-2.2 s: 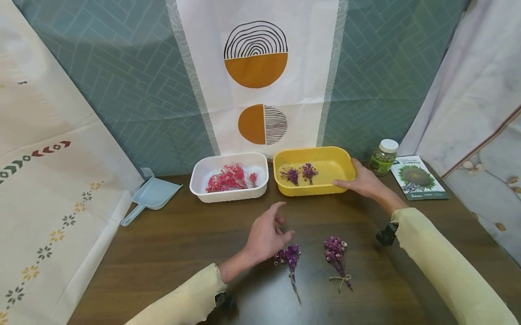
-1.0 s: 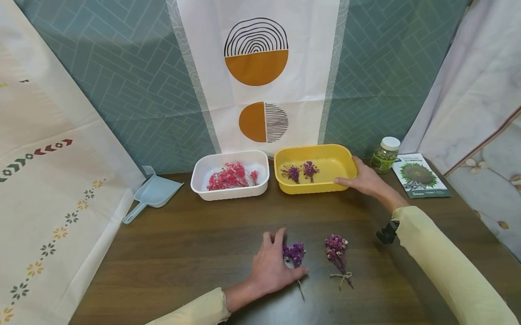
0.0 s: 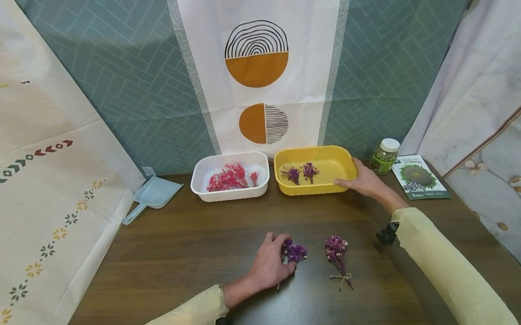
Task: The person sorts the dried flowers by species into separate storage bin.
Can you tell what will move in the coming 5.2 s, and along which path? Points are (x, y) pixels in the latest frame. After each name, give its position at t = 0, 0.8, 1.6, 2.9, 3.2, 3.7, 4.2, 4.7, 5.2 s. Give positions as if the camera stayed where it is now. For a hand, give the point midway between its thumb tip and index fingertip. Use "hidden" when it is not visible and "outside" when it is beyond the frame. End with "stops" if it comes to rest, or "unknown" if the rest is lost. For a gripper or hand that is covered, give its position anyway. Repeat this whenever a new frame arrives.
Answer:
purple dried flower sprig: (295, 254) (293, 238) (300, 216) (316, 163) (317, 159) (324, 156) (338, 166) stops
left hand: (290, 252) (291, 238) (297, 215) (316, 161) (316, 157) (321, 155) (322, 158) (324, 163) (323, 193)

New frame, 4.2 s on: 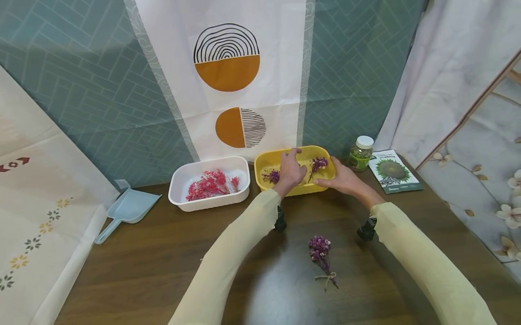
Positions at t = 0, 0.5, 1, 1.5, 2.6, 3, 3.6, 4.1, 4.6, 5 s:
purple dried flower bunch tied with twine: (320, 252) (320, 252) (320, 252) (320, 252) (320, 252) (322, 250) (319, 249) (318, 249) (316, 248) (312, 241)
left hand: (301, 158) (303, 164) (303, 194) (307, 226) (320, 246) (322, 247) (319, 250) (319, 251) (318, 248) (314, 240)

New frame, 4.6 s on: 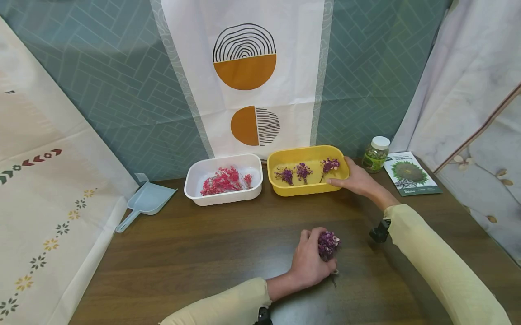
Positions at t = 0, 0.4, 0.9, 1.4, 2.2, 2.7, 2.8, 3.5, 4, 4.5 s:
purple dried flower bunch tied with twine: (327, 247) (324, 239) (312, 211) (313, 187) (316, 163) (315, 154) (315, 154) (318, 160) (319, 168) (313, 170)
left hand: (329, 247) (325, 238) (315, 209) (314, 185) (315, 161) (314, 152) (314, 152) (315, 156) (316, 158) (301, 166)

